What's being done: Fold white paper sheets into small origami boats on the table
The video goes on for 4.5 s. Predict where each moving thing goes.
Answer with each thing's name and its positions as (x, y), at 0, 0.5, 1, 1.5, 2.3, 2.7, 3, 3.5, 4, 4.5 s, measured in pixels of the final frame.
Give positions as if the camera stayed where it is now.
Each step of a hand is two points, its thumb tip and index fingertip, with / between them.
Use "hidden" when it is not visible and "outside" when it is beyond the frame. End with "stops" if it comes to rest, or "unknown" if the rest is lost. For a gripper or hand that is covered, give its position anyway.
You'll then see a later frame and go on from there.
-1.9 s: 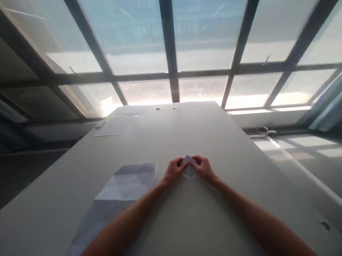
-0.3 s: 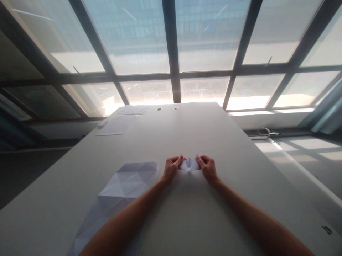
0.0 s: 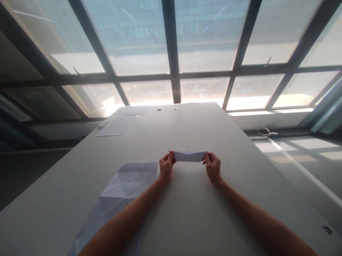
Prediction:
white origami paper boat: (189, 156) (186, 156) (185, 163) (187, 168) (185, 162) (183, 162) (185, 155) (184, 162) (182, 166) (181, 153)
left hand: (174, 151)/(176, 153) (181, 157)/(180, 149) (188, 163)/(187, 156) (187, 160)/(188, 160) (186, 159)/(188, 160) (176, 152)/(179, 153) (190, 164)/(192, 169) (174, 149)/(176, 150) (167, 148)/(168, 150) (181, 154)/(182, 153)
right hand: (204, 153)/(203, 157) (201, 155)/(200, 157) (189, 168)/(192, 174) (189, 170)/(195, 177) (187, 174)/(190, 179) (187, 173)/(190, 178) (188, 166)/(189, 174) (189, 173)/(191, 179) (190, 177)/(192, 181) (191, 165)/(191, 175)

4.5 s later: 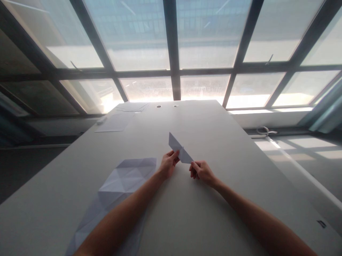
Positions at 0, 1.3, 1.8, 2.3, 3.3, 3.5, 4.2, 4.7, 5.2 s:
white origami paper boat: (181, 150) (188, 163) (189, 154) (192, 144) (184, 133) stops
left hand: (180, 151)/(181, 151) (188, 161)/(188, 165) (186, 157)/(189, 157) (190, 150)/(190, 151) (181, 137)/(179, 136) (179, 134)/(178, 133) (152, 162)/(155, 158) (161, 178)/(156, 172) (162, 177)/(156, 170)
right hand: (190, 162)/(190, 172) (193, 162)/(196, 163) (192, 156)/(190, 153) (193, 148)/(194, 147) (200, 142)/(200, 143) (201, 142)/(201, 144) (178, 162)/(176, 164) (164, 171)/(160, 167) (165, 172)/(163, 165)

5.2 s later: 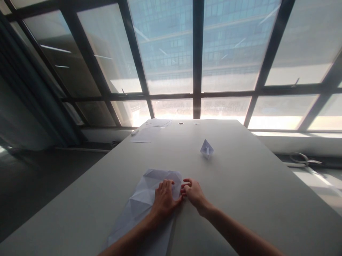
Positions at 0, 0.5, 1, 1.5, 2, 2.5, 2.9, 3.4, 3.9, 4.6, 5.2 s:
creased white paper sheet: (151, 205) (151, 205) (151, 207) (196, 201) (222, 199) (225, 200) (222, 200) (222, 198) (223, 200) (224, 205) (223, 205)
left hand: (181, 194)/(175, 185) (179, 191)/(173, 186) (176, 194)/(173, 182) (176, 192)/(176, 177) (181, 185)/(178, 170) (217, 190)/(219, 179) (219, 200)/(220, 180) (216, 192)/(216, 178) (214, 189)/(216, 176) (213, 187)/(215, 176) (211, 190)/(214, 178)
right hand: (184, 188)/(182, 181) (180, 189)/(179, 180) (174, 188)/(173, 195) (208, 173)/(207, 179) (234, 177)/(233, 169) (235, 180)/(232, 172) (218, 188)/(213, 176) (220, 181)/(221, 170) (222, 180)/(220, 169) (221, 179)/(220, 169) (223, 184)/(221, 173)

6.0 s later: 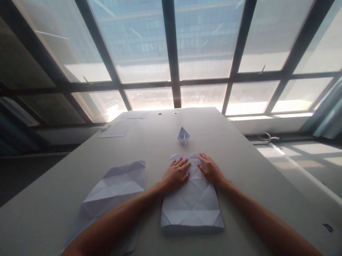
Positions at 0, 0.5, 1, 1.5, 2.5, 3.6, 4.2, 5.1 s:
creased white paper sheet: (191, 188) (190, 188) (189, 187) (190, 188) (192, 189) (196, 185) stops
left hand: (188, 174)/(191, 163) (188, 174)/(192, 164) (188, 173)/(192, 163) (188, 172)/(192, 162) (193, 178)/(198, 163) (192, 173)/(194, 161) (195, 179)/(198, 164) (194, 177)/(198, 163)
right hand: (198, 165)/(196, 157) (197, 164)/(196, 156) (197, 162)/(195, 155) (195, 165)/(192, 156) (194, 174)/(192, 161) (197, 173)/(196, 161) (193, 179)/(188, 164) (201, 169)/(197, 158)

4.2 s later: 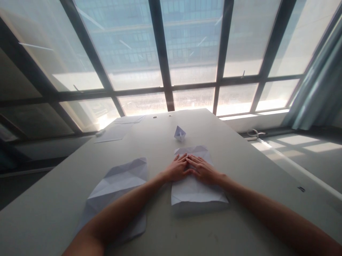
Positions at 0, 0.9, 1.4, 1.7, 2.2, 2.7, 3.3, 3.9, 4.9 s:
creased white paper sheet: (197, 176) (197, 176) (197, 175) (197, 174) (197, 174) (197, 174) (197, 174) (195, 165) (195, 161)
left hand: (193, 171)/(195, 158) (192, 170)/(195, 157) (191, 168)/(194, 156) (190, 165)/(190, 156) (194, 172)/(194, 157) (194, 168)/(194, 158) (194, 173)/(196, 158) (186, 155)/(184, 159) (183, 156)/(186, 153)
right hand: (192, 170)/(186, 158) (198, 161)/(194, 152) (198, 164)/(195, 155) (200, 161)/(199, 153) (198, 163)/(195, 155) (196, 167)/(192, 159) (198, 176)/(193, 156) (203, 155)/(200, 156) (205, 154)/(207, 143)

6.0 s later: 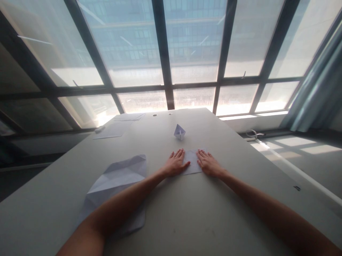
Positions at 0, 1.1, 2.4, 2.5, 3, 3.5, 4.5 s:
creased white paper sheet: (192, 162) (197, 160) (196, 169) (196, 169) (195, 170) (194, 168) (193, 165)
left hand: (190, 163)/(186, 152) (189, 163)/(191, 155) (194, 171)/(197, 156) (194, 171)/(197, 155) (194, 176)/(196, 154) (193, 165)/(195, 158) (189, 156)/(190, 154)
right hand: (198, 161)/(196, 153) (208, 150)/(206, 146) (198, 162)/(195, 155) (197, 164)/(193, 154) (196, 173)/(192, 154) (198, 164)/(193, 161) (200, 155)/(197, 150)

